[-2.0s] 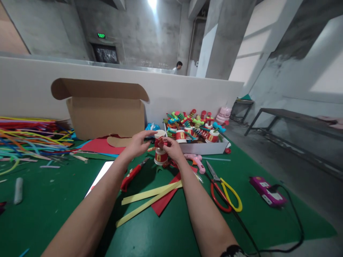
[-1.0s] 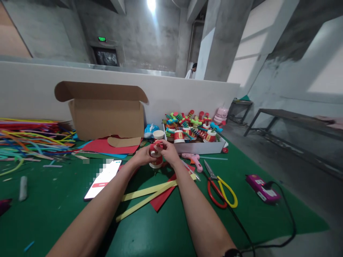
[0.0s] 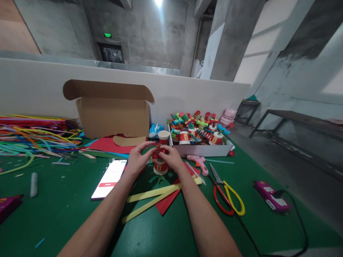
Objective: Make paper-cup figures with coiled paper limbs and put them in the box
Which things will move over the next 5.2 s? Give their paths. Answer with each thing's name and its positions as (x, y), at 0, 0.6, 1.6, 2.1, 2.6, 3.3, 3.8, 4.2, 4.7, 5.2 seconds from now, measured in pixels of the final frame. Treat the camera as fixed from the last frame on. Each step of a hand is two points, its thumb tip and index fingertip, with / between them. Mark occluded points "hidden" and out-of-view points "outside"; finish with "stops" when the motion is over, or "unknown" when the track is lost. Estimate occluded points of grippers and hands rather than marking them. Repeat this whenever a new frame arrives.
pink hot glue gun: (199, 162) (199, 162) (199, 162) (199, 162) (199, 162) (199, 162) (199, 162) (198, 161) (200, 155) (191, 143)
left hand: (156, 148)/(155, 144) (163, 139)/(160, 143) (166, 142)/(159, 144) (165, 141)/(159, 143) (163, 145)/(158, 144) (165, 145)/(162, 144) (165, 145)/(162, 143) (165, 145)/(162, 143) (165, 145)/(161, 143) (164, 142)/(161, 141)
right hand: (156, 152)/(155, 150) (157, 150)/(157, 149) (160, 146)/(158, 145) (159, 146)/(158, 145) (160, 146)/(162, 145) (159, 147)/(160, 146) (184, 150)/(183, 153) (199, 160)/(199, 161) (202, 162)/(200, 156) (190, 147)/(193, 146)

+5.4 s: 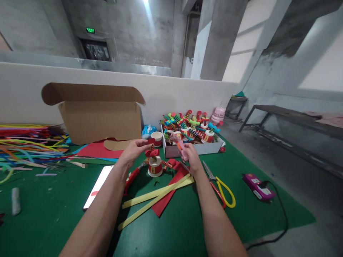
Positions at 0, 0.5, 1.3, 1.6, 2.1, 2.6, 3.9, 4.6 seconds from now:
pink hot glue gun: (180, 146) (178, 144) (174, 146) (174, 145) (175, 145) (174, 146) (178, 146) (191, 155)
right hand: (181, 145)/(181, 146) (178, 145)/(176, 146) (174, 148)/(173, 147) (174, 148)/(173, 147) (174, 148)/(174, 148) (174, 148)/(174, 149) (177, 149)/(176, 149) (187, 159)/(189, 161)

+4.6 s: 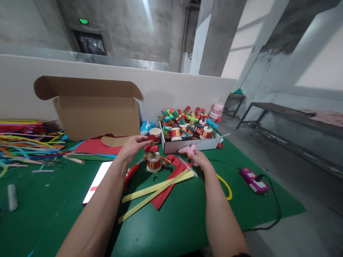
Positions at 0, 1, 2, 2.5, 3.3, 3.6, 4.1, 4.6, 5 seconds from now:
left hand: (155, 141)/(153, 141) (155, 142)/(152, 139) (154, 142)/(151, 141) (154, 146)/(152, 144) (154, 147)/(152, 146) (153, 147)/(152, 147) (153, 147)/(152, 147) (154, 141)/(153, 136) (143, 131)/(144, 134)
right hand: (186, 155)/(188, 156) (150, 144)/(154, 142) (150, 144)/(150, 143) (149, 147)/(150, 144) (149, 148)/(149, 146) (148, 148)/(149, 147) (148, 148)/(148, 147) (151, 145)/(152, 143) (159, 138)/(155, 140)

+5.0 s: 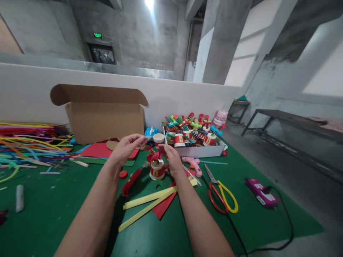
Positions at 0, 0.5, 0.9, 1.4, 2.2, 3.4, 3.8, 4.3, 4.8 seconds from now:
left hand: (147, 137)/(147, 140) (155, 146)/(152, 149) (160, 142)/(158, 146) (150, 156)/(155, 148) (159, 161)/(157, 156) (164, 159)/(159, 156) (156, 150)/(153, 148) (156, 147)/(152, 146) (159, 143)/(155, 148)
right hand: (162, 144)/(158, 146) (151, 151)/(151, 150) (154, 152)/(155, 150) (156, 153)/(158, 148) (158, 152)/(158, 152) (159, 154)/(160, 151) (164, 149)/(162, 148) (153, 157)/(156, 150) (154, 157)/(156, 151)

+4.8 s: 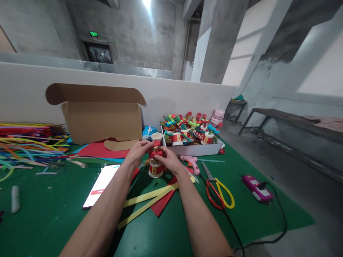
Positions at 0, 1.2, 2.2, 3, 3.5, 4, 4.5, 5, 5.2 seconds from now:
left hand: (157, 142)/(154, 146) (145, 137)/(143, 141) (161, 144)/(153, 149) (152, 138)/(149, 141) (139, 138)/(137, 141) (148, 139)/(146, 142) (155, 147)/(149, 150) (155, 151)/(154, 147) (156, 153)/(153, 150)
right hand: (153, 155)/(154, 150) (165, 142)/(166, 150) (155, 151)/(154, 148) (157, 148)/(160, 146) (167, 140)/(164, 142) (157, 143)/(157, 139) (150, 146)/(150, 136) (155, 146)/(155, 145) (154, 149)/(156, 149)

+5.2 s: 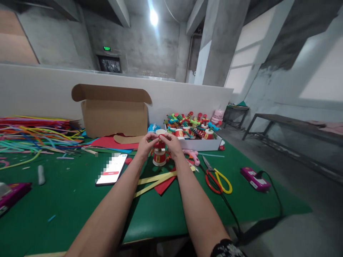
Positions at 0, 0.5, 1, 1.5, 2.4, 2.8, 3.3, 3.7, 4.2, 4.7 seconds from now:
left hand: (161, 138)/(158, 137) (162, 139)/(158, 139) (162, 139)/(159, 139) (161, 139)/(158, 139) (160, 137)/(157, 139) (157, 136)/(155, 138) (151, 136)/(153, 137) (148, 145)/(153, 140) (154, 155)/(157, 146) unknown
right hand: (159, 135)/(160, 137) (159, 135)/(160, 138) (161, 136)/(161, 138) (161, 134)/(161, 138) (158, 148)/(159, 140) (158, 146)/(160, 140) (158, 147)/(160, 141) (158, 153)/(161, 140) (158, 154)/(161, 145) (158, 154)/(160, 147)

